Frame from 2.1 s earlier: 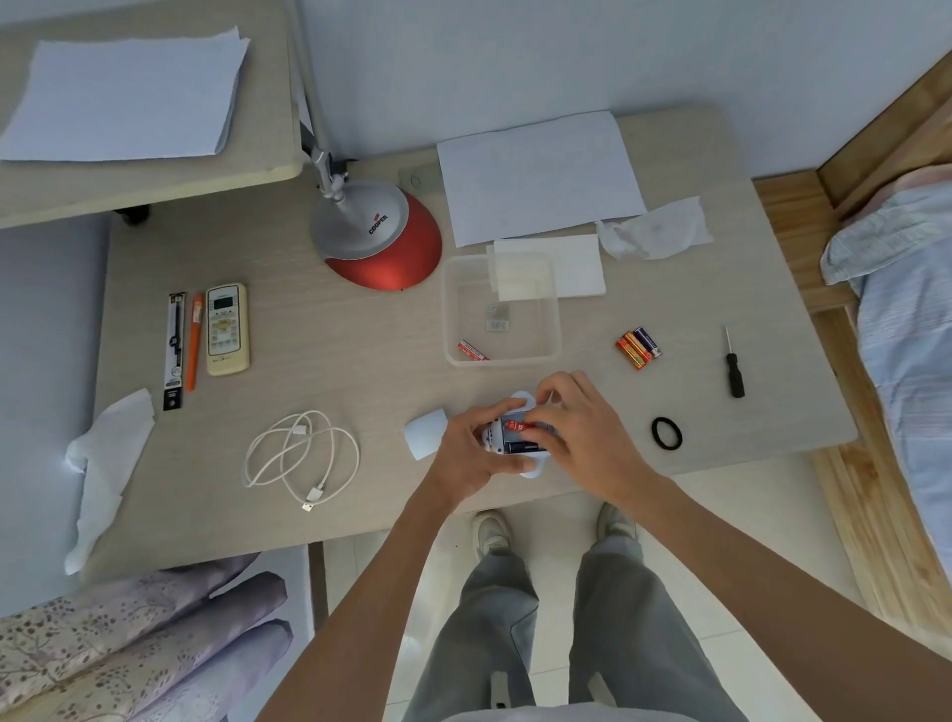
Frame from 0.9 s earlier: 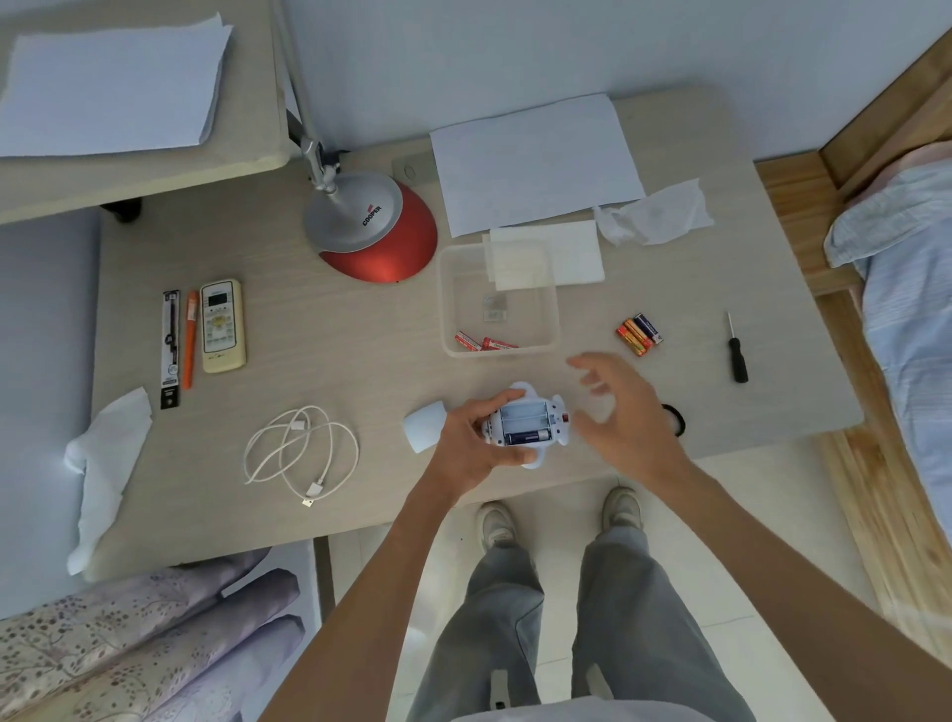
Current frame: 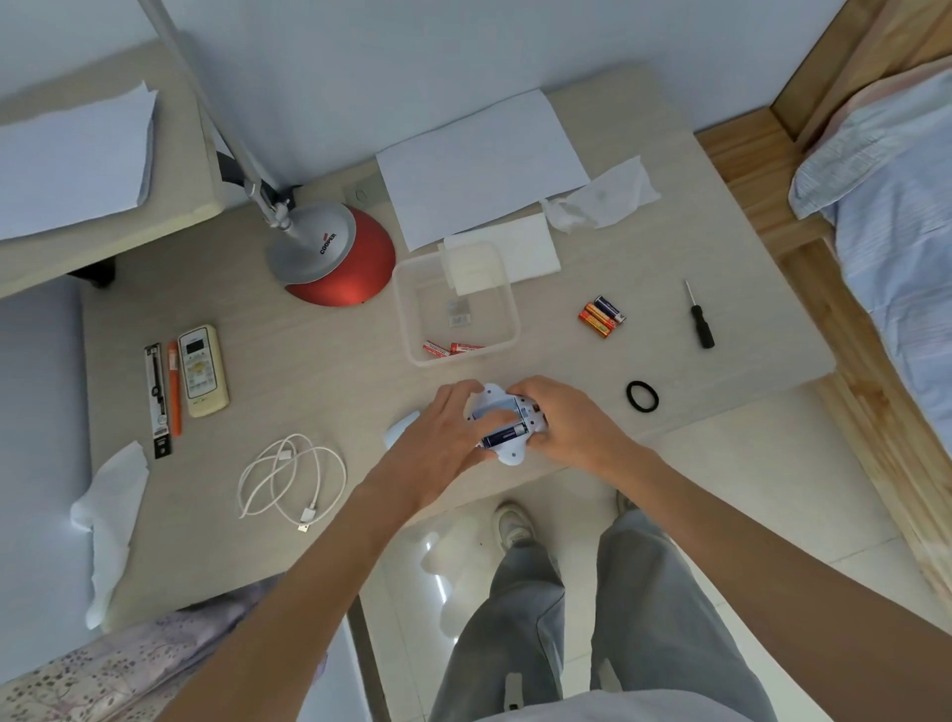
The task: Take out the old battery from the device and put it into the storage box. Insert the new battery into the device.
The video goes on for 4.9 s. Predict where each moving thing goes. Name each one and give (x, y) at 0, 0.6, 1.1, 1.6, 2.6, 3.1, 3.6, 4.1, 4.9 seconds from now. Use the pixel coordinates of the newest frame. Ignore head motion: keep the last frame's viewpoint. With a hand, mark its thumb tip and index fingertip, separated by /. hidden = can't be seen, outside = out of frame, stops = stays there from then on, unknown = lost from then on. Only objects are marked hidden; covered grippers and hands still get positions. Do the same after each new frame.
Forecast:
pale blue bear-shaped toy device: (504, 421) (510, 421) (510, 420) (501, 425) (505, 422) (506, 422) (503, 422) (503, 423) (560, 432)
dark blue battery: (504, 436) (508, 439) (504, 435) (505, 433) (484, 347) (466, 318) (474, 338) stops
left hand: (492, 448)/(510, 411) (491, 453)/(526, 422) (500, 451)/(525, 413) (517, 458)/(490, 398) (516, 448)/(489, 399) (515, 445)/(487, 398) (518, 447)/(489, 397) (513, 450)/(489, 398) (616, 335)/(595, 327)
right hand: (523, 435)/(511, 396) (517, 438)/(514, 400) (523, 435)/(512, 401) (519, 443)/(514, 401) (501, 345)/(504, 338) (497, 317)/(494, 314) (516, 317)/(505, 304) (511, 443)/(513, 414) (576, 446)/(575, 403)

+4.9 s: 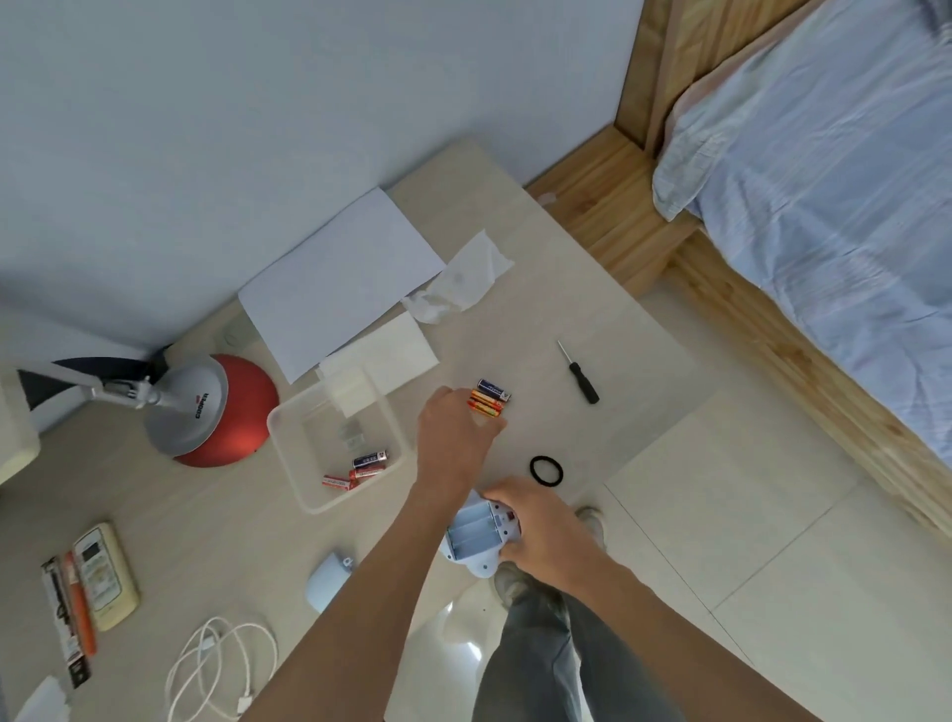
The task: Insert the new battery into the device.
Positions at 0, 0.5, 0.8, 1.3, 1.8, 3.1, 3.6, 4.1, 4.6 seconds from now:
pale blue bear-shaped toy device: (478, 531) (477, 532) (477, 531) (476, 528) (478, 526) (473, 524) (459, 521) stops
orange battery: (482, 408) (470, 421) (442, 484) (448, 514) (448, 517) (468, 507) (451, 508) stops
left hand: (505, 414)/(486, 410) (485, 434)/(465, 408) (450, 510)/(441, 464) (454, 517)/(451, 501) (460, 517)/(455, 506) (470, 502)/(456, 503) (470, 568)/(438, 501) (464, 556)/(436, 503) (466, 553)/(435, 504)
right hand: (497, 541)/(486, 495) (493, 544)/(485, 496) (494, 548)/(485, 499) (494, 541)/(482, 502) (493, 542)/(480, 499) (492, 538)/(482, 490) (478, 537)/(468, 491) (502, 409)/(494, 403) (492, 407)/(503, 399)

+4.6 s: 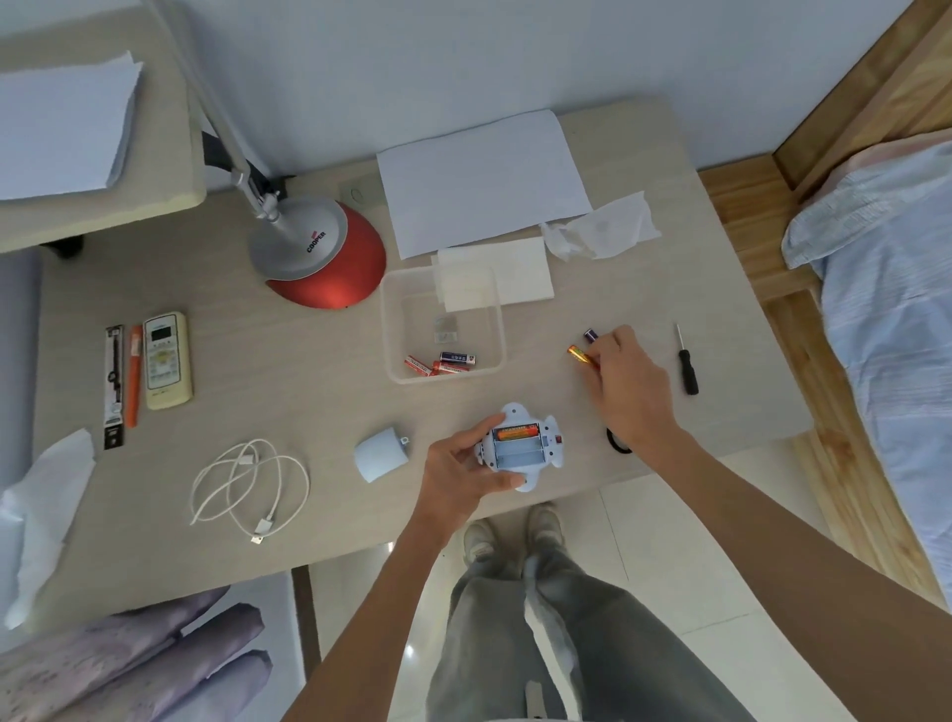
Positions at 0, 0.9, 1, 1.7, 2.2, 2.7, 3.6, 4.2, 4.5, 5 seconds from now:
orange battery: (582, 356) (519, 419) (511, 430) (511, 447) stops
dark blue battery: (592, 336) (592, 336) (592, 336) (592, 336) (592, 336) (592, 336) (595, 344) (539, 422) (531, 458) (515, 463)
right hand: (589, 360)/(600, 357) (513, 434)/(510, 407) (505, 443)/(504, 422) (498, 459)/(506, 437) (509, 450)/(517, 444) (582, 371)/(588, 355) (595, 347)/(603, 349) (554, 416)/(544, 410) (533, 454)/(524, 442) (528, 453)/(523, 446)

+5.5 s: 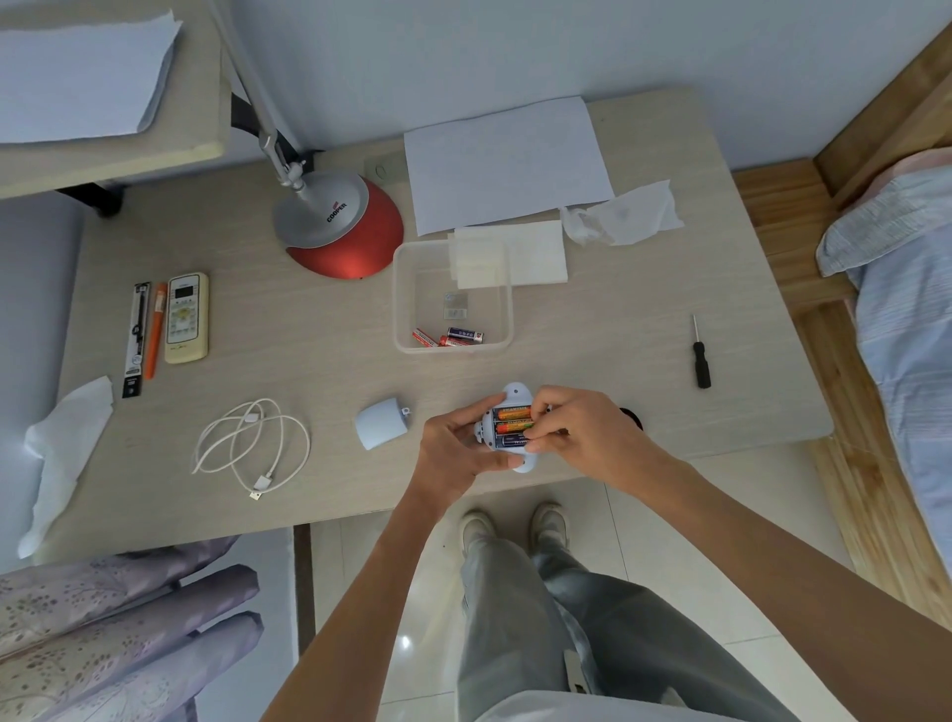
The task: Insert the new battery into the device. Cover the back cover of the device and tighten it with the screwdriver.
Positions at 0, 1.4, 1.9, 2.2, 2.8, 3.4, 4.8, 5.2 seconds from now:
pale blue battery cover: (381, 423) (381, 423) (381, 423) (381, 423) (398, 418) (525, 414) (522, 425) (520, 424)
left hand: (513, 462)/(499, 405) (516, 460)/(499, 403) (511, 460)/(489, 404) (399, 465)/(376, 416) (407, 432)/(397, 398) (541, 439)/(532, 390) (525, 458)/(514, 403) (526, 454)/(510, 397)
right hand: (532, 444)/(531, 440) (554, 468)/(544, 392) (530, 450)/(534, 411) (535, 455)/(539, 414) (532, 454)/(543, 414) (533, 443)/(543, 416) (531, 452)/(541, 414) (532, 464)/(528, 415)

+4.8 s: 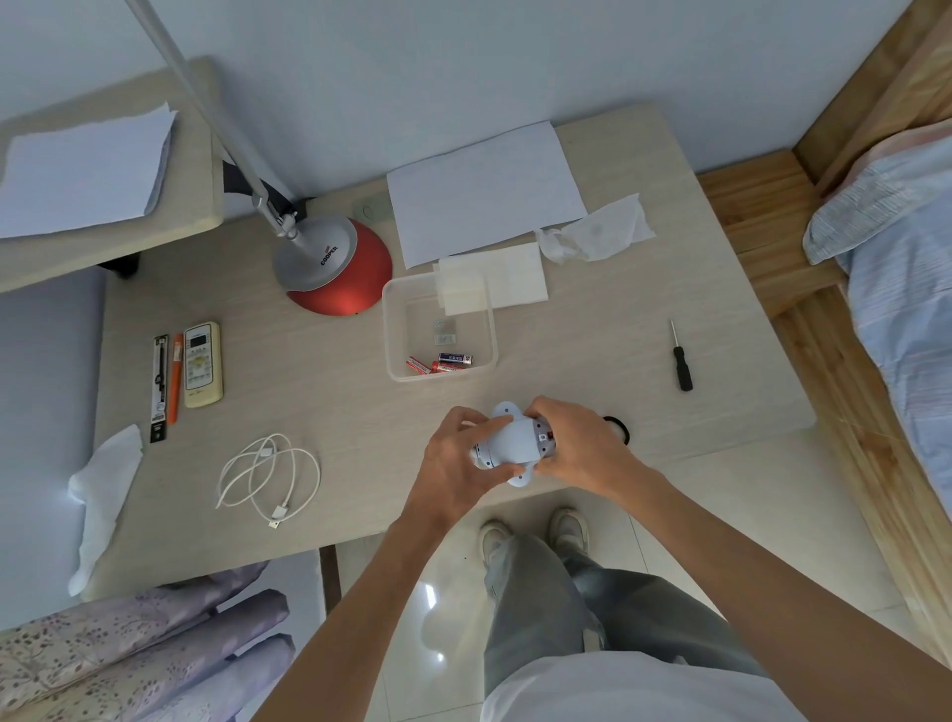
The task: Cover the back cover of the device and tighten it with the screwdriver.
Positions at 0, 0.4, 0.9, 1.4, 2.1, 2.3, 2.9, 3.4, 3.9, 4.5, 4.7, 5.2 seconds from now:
small black screwdriver: (681, 362) (681, 362) (681, 362) (681, 362) (681, 362) (682, 353) (637, 366) (585, 406) (571, 410) stops
left hand: (520, 471)/(505, 419) (521, 467)/(502, 414) (523, 466)/(501, 418) (523, 465)/(503, 413) (519, 465)/(500, 413) (520, 464)/(500, 412) (533, 455)/(507, 405) (540, 455)/(505, 405) stops
right hand: (526, 464)/(533, 427) (523, 477)/(520, 430) (521, 435)/(519, 430) (522, 436)/(527, 436) (664, 356)/(694, 348) (673, 356)/(696, 363) (637, 364)/(643, 365) (583, 408)/(579, 411) (573, 408)/(572, 415) (575, 403)/(574, 411) (576, 403)/(575, 412) (567, 400)/(586, 412)

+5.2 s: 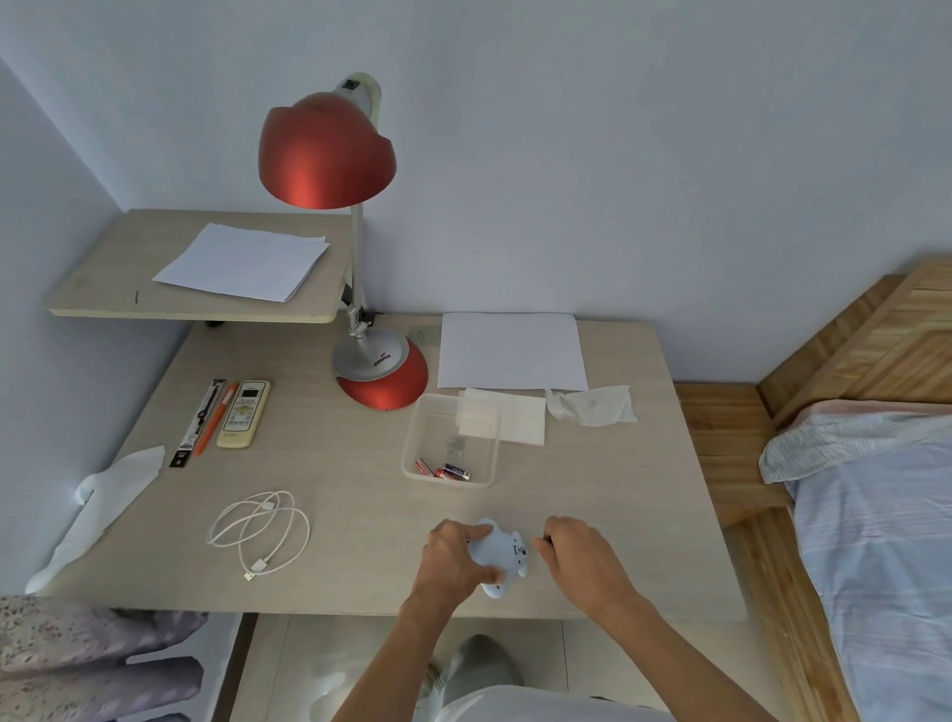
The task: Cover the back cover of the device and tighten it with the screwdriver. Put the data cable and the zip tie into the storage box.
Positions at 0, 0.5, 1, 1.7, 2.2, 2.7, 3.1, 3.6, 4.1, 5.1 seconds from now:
small black screwdriver: (541, 540) (545, 541) (540, 540) (540, 539) (538, 536) (537, 535) (540, 537) (620, 485) (626, 504) (628, 518)
left hand: (508, 578)/(485, 526) (508, 577)/(485, 524) (509, 574)/(483, 523) (507, 575)/(481, 525) (509, 574)/(482, 525) (509, 573)/(482, 525) (507, 572)/(483, 524) (501, 573)/(481, 525) (495, 579)/(479, 532) (311, 538)/(280, 509)
right hand: (542, 534)/(554, 549) (539, 533)/(558, 549) (541, 543)/(546, 544) (525, 532)/(555, 547) (533, 536)/(542, 540) (536, 526)/(551, 538) (541, 533)/(542, 534) (622, 492)/(625, 499) (630, 515)/(632, 522) (573, 600)/(585, 569)

